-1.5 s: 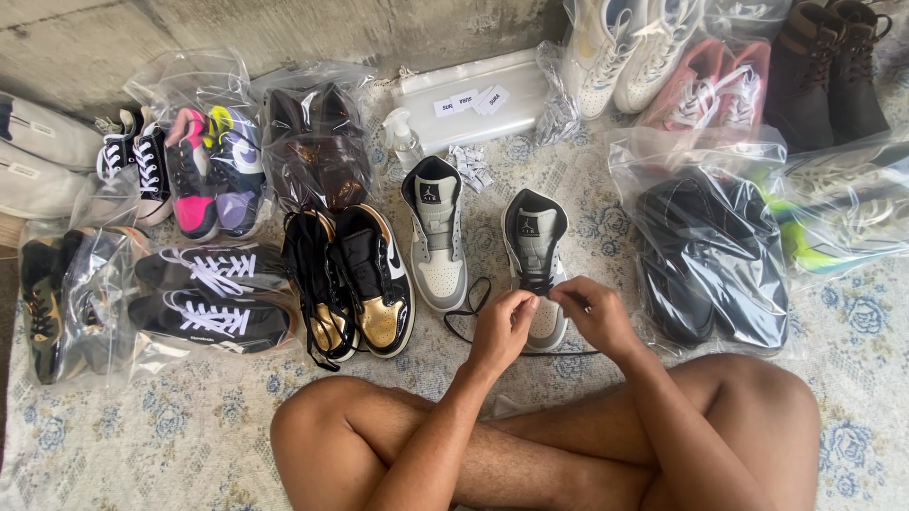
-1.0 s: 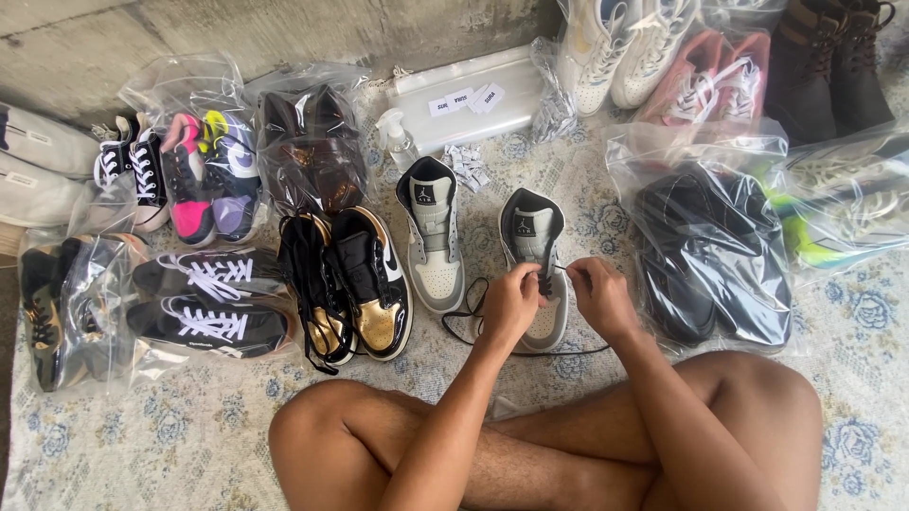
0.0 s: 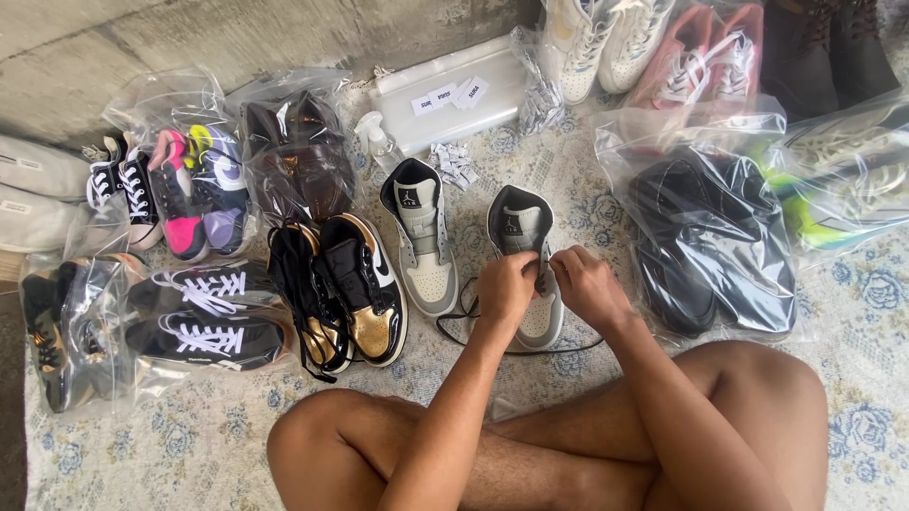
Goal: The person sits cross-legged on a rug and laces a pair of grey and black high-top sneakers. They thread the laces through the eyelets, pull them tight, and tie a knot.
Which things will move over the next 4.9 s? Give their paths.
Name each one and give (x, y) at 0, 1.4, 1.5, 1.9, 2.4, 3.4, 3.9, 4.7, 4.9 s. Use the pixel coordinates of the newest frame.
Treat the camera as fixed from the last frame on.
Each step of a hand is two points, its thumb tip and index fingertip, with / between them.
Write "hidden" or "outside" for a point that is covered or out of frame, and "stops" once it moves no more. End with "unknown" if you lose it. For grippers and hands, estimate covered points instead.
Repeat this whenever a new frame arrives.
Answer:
black shoelace: (540, 281) (533, 283) (531, 284) (523, 284) (530, 288) (519, 288) (516, 291) (523, 287) (526, 287)
left hand: (534, 269)/(536, 259) (523, 274)/(525, 273) (515, 282)/(516, 277) (458, 292)/(460, 288) (461, 297)/(464, 294) (392, 352)/(397, 350) (377, 397)/(378, 385) (438, 361)/(426, 366) (508, 286)/(505, 285)
right hand: (553, 265)/(555, 263) (546, 278)/(556, 247) (545, 278)/(555, 246) (541, 282)/(560, 252) (555, 346)/(553, 334) (648, 245)/(633, 240) (630, 245)/(613, 235) (618, 247)/(599, 241) (611, 251)/(589, 243)

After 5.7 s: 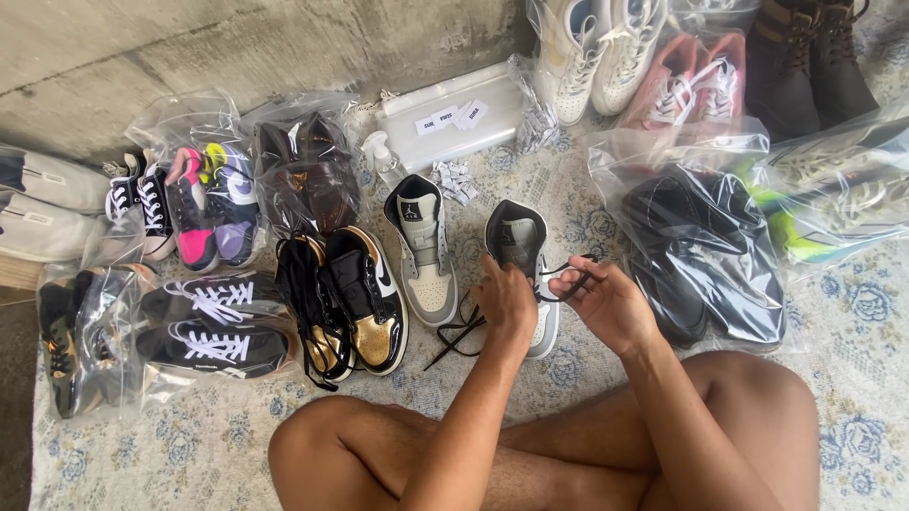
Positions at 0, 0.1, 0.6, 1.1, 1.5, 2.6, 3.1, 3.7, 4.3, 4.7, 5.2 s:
left hand: (527, 280)/(513, 278) (526, 278)/(512, 277) (509, 287)/(506, 291) (483, 291)/(478, 292) (500, 289)/(483, 284) (514, 274)/(509, 267) (482, 290)/(480, 291) (522, 278)/(513, 270) (517, 276)/(510, 281) stops
right hand: (596, 265)/(575, 255) (595, 264)/(574, 256) (599, 260)/(576, 252) (601, 259)/(579, 252) (594, 262)/(572, 256) (582, 262)/(562, 258) (578, 264)/(560, 261) (572, 265)/(556, 264) (573, 270)/(560, 273) (568, 278)/(561, 286) (538, 274)/(545, 274)

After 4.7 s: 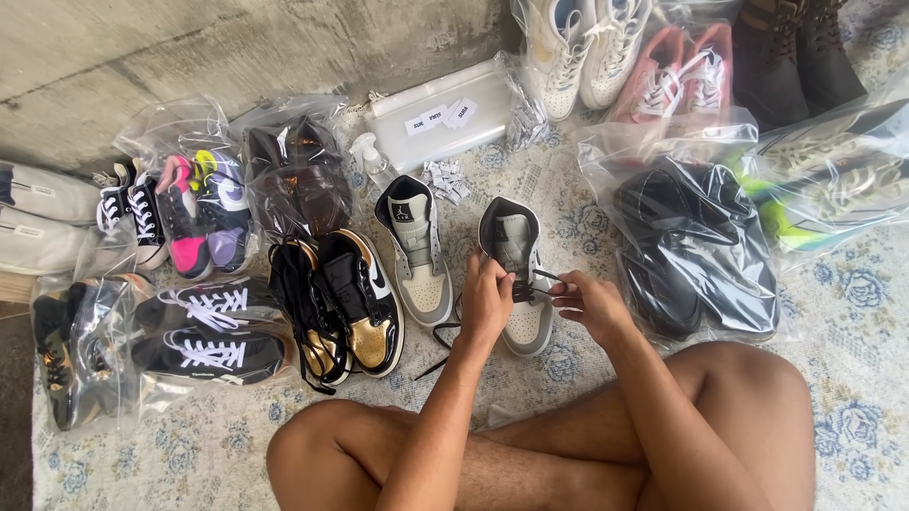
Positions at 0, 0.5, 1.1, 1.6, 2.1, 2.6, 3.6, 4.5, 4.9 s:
left hand: (511, 275)/(503, 279) (514, 275)/(504, 280) (504, 279)/(495, 285) (470, 279)/(469, 279) (507, 283)/(503, 279) (516, 273)/(507, 265) (479, 272)/(480, 275) (553, 349)/(547, 349) (565, 358)/(550, 358)
right hand: (563, 275)/(557, 284) (534, 272)/(540, 272) (572, 256)/(579, 260) (549, 279)/(553, 261) (541, 281)/(546, 258) (541, 280)/(546, 257) (538, 284)/(542, 261) (530, 291)/(523, 310) (534, 290)/(526, 302)

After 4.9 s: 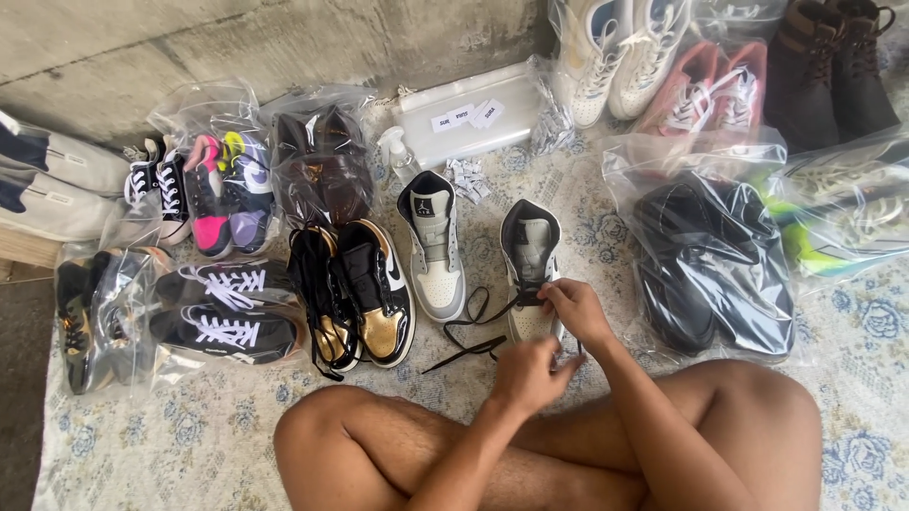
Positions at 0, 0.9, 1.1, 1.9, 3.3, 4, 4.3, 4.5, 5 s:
left hand: (575, 356)/(559, 355) (512, 289)/(510, 298) (509, 279)/(503, 287) (543, 231)/(543, 231) (544, 250)/(530, 247) (525, 275)/(526, 250) (513, 260)/(511, 253) (514, 248)/(511, 245) (501, 236)/(503, 222)
right hand: (548, 286)/(539, 298) (552, 281)/(544, 294) (560, 269)/(554, 285) (519, 331)/(559, 272) (518, 333)/(560, 274) (532, 287)/(565, 223) (537, 259)/(544, 250) (543, 249)/(551, 246) (553, 235)/(553, 230)

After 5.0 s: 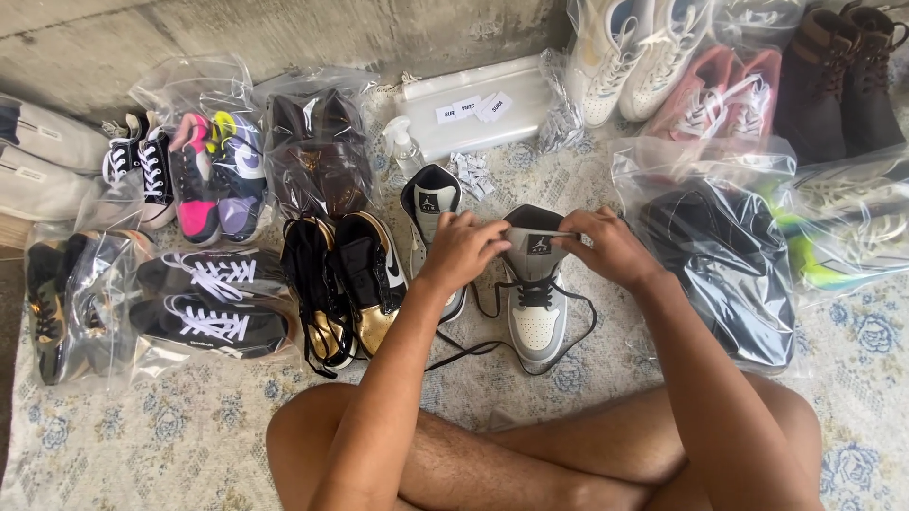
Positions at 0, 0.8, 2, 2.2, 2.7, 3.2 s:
left hand: (507, 240)/(510, 226) (516, 257)/(514, 245) (530, 296)/(528, 301) (532, 301)/(531, 312) (510, 277)/(509, 292) (512, 291)/(510, 314)
right hand: (562, 243)/(562, 238) (559, 250)/(554, 242) (547, 299)/(554, 308) (551, 308)/(557, 315) (574, 276)/(574, 290) (580, 296)/(574, 324)

